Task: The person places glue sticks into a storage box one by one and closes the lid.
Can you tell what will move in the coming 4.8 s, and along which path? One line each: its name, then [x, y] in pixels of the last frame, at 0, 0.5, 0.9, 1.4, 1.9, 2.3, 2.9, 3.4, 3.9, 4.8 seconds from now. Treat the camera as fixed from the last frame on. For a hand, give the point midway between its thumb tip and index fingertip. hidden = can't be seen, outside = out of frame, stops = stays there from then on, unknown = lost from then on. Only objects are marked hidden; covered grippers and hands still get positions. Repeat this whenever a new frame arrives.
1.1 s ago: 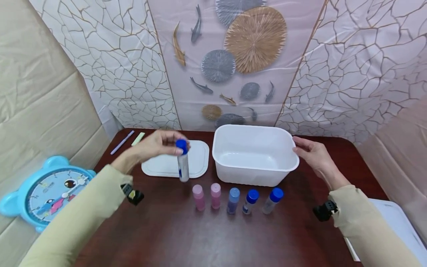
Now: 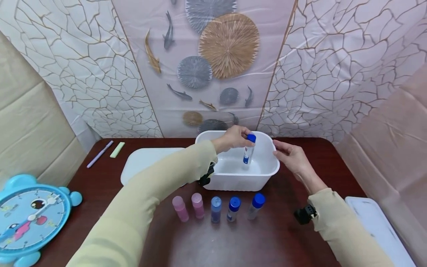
pink glue stick: [181, 208] [181, 208] [181, 208] [181, 208] [181, 208] [181, 208] [180, 207] [191, 150] [241, 150] [256, 163]
left hand: [257, 142] [257, 148] [260, 148] [261, 140] [208, 164] [187, 194] [186, 202] [199, 138] [249, 140] [264, 164]

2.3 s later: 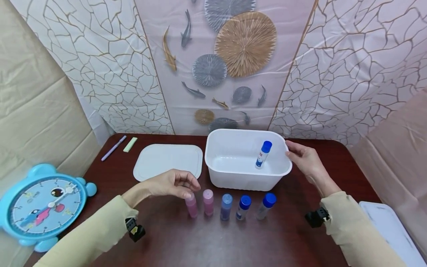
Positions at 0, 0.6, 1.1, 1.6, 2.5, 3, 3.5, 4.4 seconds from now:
pink glue stick: [191, 205] [191, 203] [204, 147] [253, 150] [268, 163] [271, 168] stops
left hand: [200, 191] [198, 198] [213, 136] [263, 139] [276, 164] [276, 168] [272, 156] [217, 192]

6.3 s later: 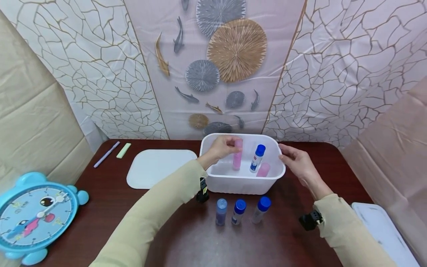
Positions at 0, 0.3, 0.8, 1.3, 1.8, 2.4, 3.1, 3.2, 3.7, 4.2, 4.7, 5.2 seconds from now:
translucent light blue glue stick: [221, 211] [221, 211] [221, 211] [221, 211] [221, 211] [221, 211] [230, 149] [232, 150] [240, 165] stops
left hand: [245, 146] [246, 149] [246, 149] [241, 143] [230, 196] [230, 208] [234, 137] [238, 139] [248, 164] [248, 167] [246, 160] [248, 200]

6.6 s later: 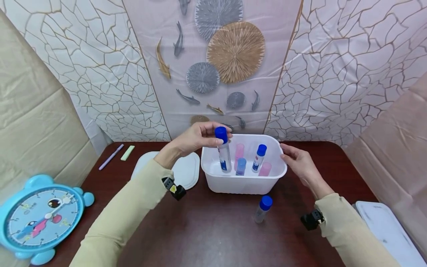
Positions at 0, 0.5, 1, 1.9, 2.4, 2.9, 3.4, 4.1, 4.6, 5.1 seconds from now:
clear glue stick with blue cap: [263, 208] [263, 208] [263, 208] [263, 208] [263, 208] [263, 208] [263, 209] [261, 207] [227, 149] [222, 161]
left hand: [230, 138] [230, 147] [230, 148] [230, 149] [234, 142] [268, 194] [272, 202] [269, 191] [231, 133] [228, 155]

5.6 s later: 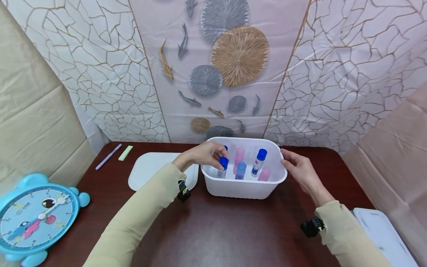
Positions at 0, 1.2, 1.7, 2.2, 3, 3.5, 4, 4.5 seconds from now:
white plastic box lid: [157, 168] [157, 168] [157, 168] [157, 168] [158, 173] [156, 174] [150, 169] [147, 157]
left hand: [229, 165] [219, 150] [149, 150] [136, 164] [137, 170] [134, 169] [127, 163] [125, 152]
right hand: [284, 154] [284, 154] [284, 154] [283, 154] [283, 154] [294, 150] [266, 142] [216, 151]

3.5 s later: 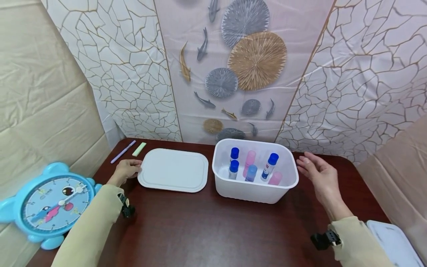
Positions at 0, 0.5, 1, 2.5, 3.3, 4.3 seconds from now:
white plastic box lid: [173, 170] [170, 164] [174, 152] [243, 146] [256, 154] [257, 162]
left hand: [147, 165] [141, 160] [141, 148] [195, 137] [217, 152] [220, 160]
right hand: [307, 156] [280, 146] [230, 152] [295, 147] [299, 155] [298, 165]

